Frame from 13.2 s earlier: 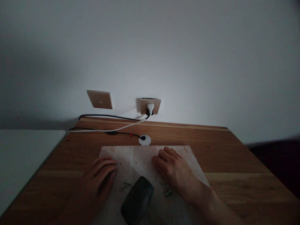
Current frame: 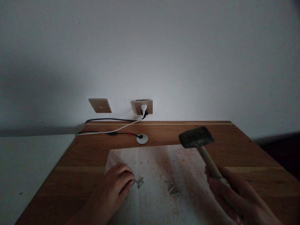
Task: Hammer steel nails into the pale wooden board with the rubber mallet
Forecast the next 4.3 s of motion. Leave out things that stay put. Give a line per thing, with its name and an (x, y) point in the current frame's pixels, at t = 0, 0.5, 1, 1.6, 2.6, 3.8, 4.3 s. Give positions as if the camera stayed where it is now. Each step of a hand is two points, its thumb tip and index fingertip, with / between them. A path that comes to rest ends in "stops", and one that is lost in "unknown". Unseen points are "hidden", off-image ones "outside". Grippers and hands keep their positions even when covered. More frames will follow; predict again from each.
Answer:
black rubber mallet with wooden handle: (205, 156) (216, 154) (209, 158) (207, 159) (203, 160) hidden (197, 171)
small bunch of steel nails: (138, 183) (138, 183) (140, 184) (170, 189) (165, 190) stops
left hand: (129, 180)/(135, 184) (129, 177)/(133, 179) (131, 186)/(143, 182) (161, 197)/(176, 196) (153, 205)/(154, 205) (146, 192)/(153, 198) (132, 195)/(144, 200)
right hand: (209, 174)/(205, 175) (219, 165)/(210, 165) (214, 168)/(205, 170) (210, 170)/(202, 170) (209, 176)/(198, 172) unknown

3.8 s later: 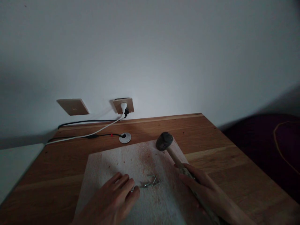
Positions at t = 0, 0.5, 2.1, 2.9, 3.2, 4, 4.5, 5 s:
black rubber mallet with wooden handle: hidden (174, 160) hidden (173, 159) (175, 160) (173, 158) (173, 159) (186, 159)
single steel nail: (133, 189) hidden (156, 137) (156, 137) (157, 138) hidden hidden (162, 141)
left hand: (128, 190)/(135, 194) (113, 197)/(126, 198) (154, 133)/(155, 132) (156, 135)/(156, 134) (156, 135)/(157, 134) (157, 135)/(157, 135) (158, 135)/(158, 135) (160, 141)/(162, 142)

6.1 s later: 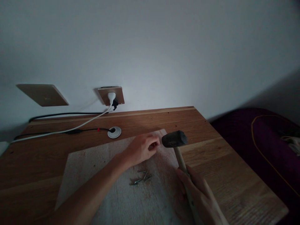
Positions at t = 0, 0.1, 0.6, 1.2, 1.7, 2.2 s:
left hand: (153, 146)/(157, 148) (153, 146)/(156, 149) (154, 147)/(160, 140) (152, 148)/(160, 136) stops
right hand: (176, 169)/(180, 185) (175, 169)/(180, 184) (176, 170)/(178, 182) (175, 174)/(178, 183) (175, 175)/(177, 180) (174, 174)/(174, 174)

